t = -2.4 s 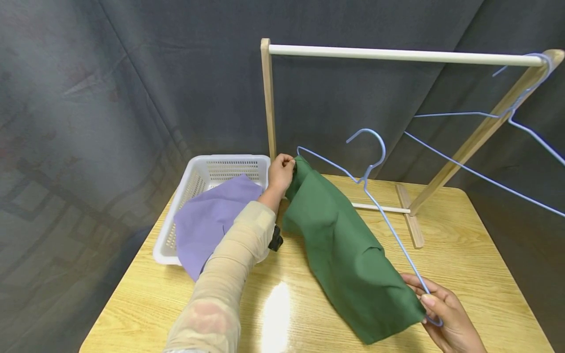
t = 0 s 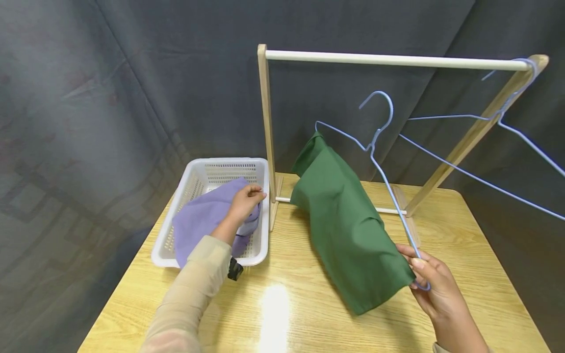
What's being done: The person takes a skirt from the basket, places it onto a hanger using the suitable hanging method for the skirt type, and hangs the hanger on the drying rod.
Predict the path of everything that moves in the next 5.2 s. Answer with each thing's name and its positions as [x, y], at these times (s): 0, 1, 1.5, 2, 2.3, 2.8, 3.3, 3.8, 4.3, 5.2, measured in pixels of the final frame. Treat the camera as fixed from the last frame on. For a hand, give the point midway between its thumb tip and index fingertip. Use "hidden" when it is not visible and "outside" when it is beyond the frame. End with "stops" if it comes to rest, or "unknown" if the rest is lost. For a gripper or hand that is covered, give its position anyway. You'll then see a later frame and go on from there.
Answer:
green skirt: [347, 226] [347, 212] [346, 210] [344, 202] [342, 198] [339, 193] [338, 190] [334, 186] [331, 185] [328, 194]
blue wire hanger: [372, 157] [372, 137] [370, 130] [366, 121] [364, 116] [363, 107] [360, 103] [356, 98] [352, 99] [342, 112]
purple skirt: [210, 218] [210, 218] [210, 218] [210, 218] [210, 218] [210, 218] [222, 221] stops
left hand: [265, 192] [240, 201] [227, 205] [215, 209] [212, 210] [203, 211] [196, 213] [190, 216] [187, 221] [188, 224]
right hand: [410, 257] [412, 238] [411, 230] [407, 218] [403, 213] [402, 204] [399, 197] [394, 190] [390, 188] [381, 193]

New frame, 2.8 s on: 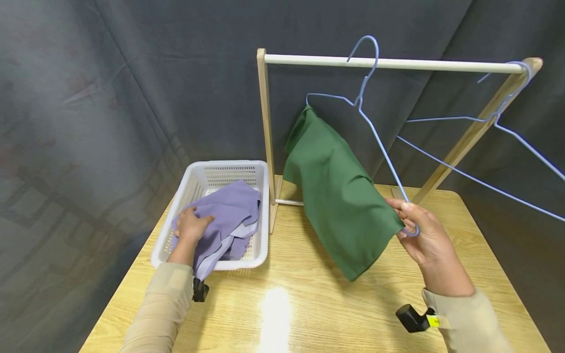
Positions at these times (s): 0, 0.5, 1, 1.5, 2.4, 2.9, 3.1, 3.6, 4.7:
green skirt: [338, 194] [337, 191] [333, 187] [330, 187] [327, 196] [325, 195] [324, 194] [325, 193] [331, 196]
blue wire hanger: [360, 110] [358, 106] [353, 101] [350, 102] [340, 115] [342, 117] stops
left hand: [203, 213] [196, 215] [190, 219] [187, 223] [188, 226] [189, 225] [189, 223] [191, 217] [201, 212]
right hand: [400, 205] [397, 198] [392, 191] [388, 189] [380, 194] [378, 196] [377, 197] [380, 196] [398, 206]

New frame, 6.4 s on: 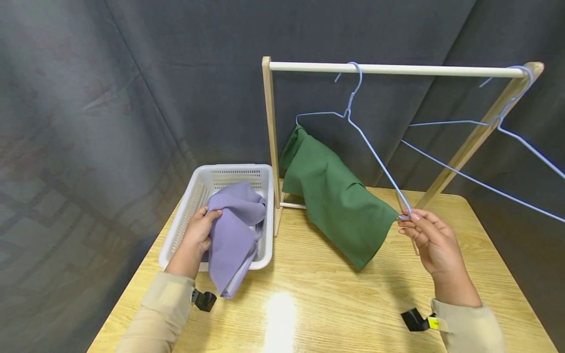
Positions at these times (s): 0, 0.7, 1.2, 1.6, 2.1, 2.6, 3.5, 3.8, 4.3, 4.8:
purple skirt: [235, 232] [239, 234] [241, 233] [244, 232] [247, 229] [251, 227] [260, 219] [263, 214] [272, 210] [279, 207]
left hand: [222, 212] [227, 210] [229, 206] [231, 203] [231, 201] [233, 200] [237, 190] [240, 184] [248, 179] [253, 176]
right hand: [416, 215] [420, 218] [419, 219] [415, 222] [414, 224] [409, 227] [405, 229] [401, 230] [397, 232] [395, 232]

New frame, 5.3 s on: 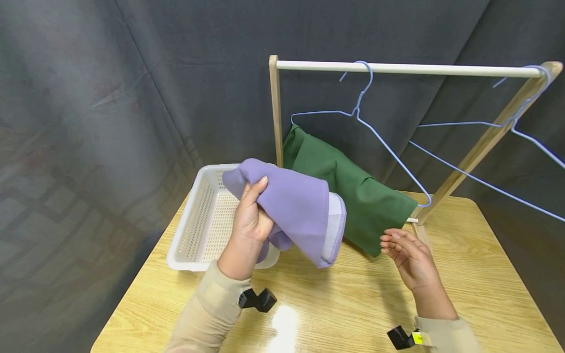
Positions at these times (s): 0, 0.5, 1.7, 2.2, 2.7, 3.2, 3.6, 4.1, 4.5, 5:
purple skirt: [291, 207] [298, 206] [316, 212] [314, 216] [311, 221] stops
left hand: [265, 173] [272, 172] [288, 176] [286, 181] [282, 186] [281, 187] [281, 191] [283, 193] [287, 196] [289, 197]

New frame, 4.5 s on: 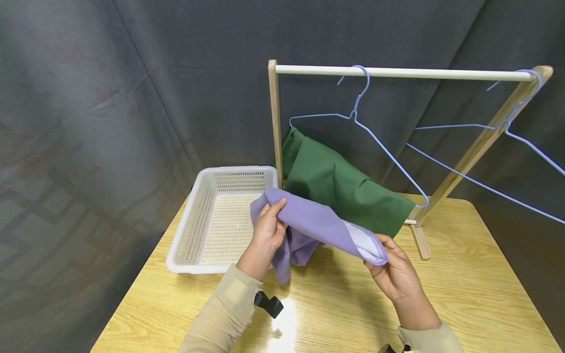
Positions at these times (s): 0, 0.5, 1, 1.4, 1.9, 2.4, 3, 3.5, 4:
purple skirt: [312, 227] [312, 224] [316, 226] [317, 231] [319, 236] [318, 239] [318, 238] [319, 239] [323, 237]
left hand: [286, 197] [288, 199] [287, 199] [290, 201] [291, 203] [285, 206] [272, 225] [264, 234] [267, 233]
right hand: [381, 243] [379, 242] [386, 236] [387, 237] [389, 233] [389, 235] [392, 234] [397, 235] [411, 237]

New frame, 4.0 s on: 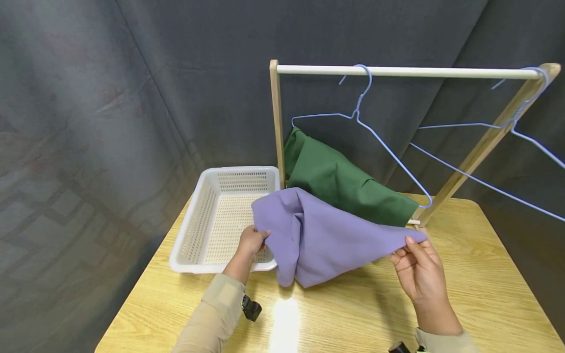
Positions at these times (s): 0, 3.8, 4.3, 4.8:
purple skirt: [325, 237] [350, 263] stops
left hand: [269, 233] [296, 218] [294, 220] [291, 219]

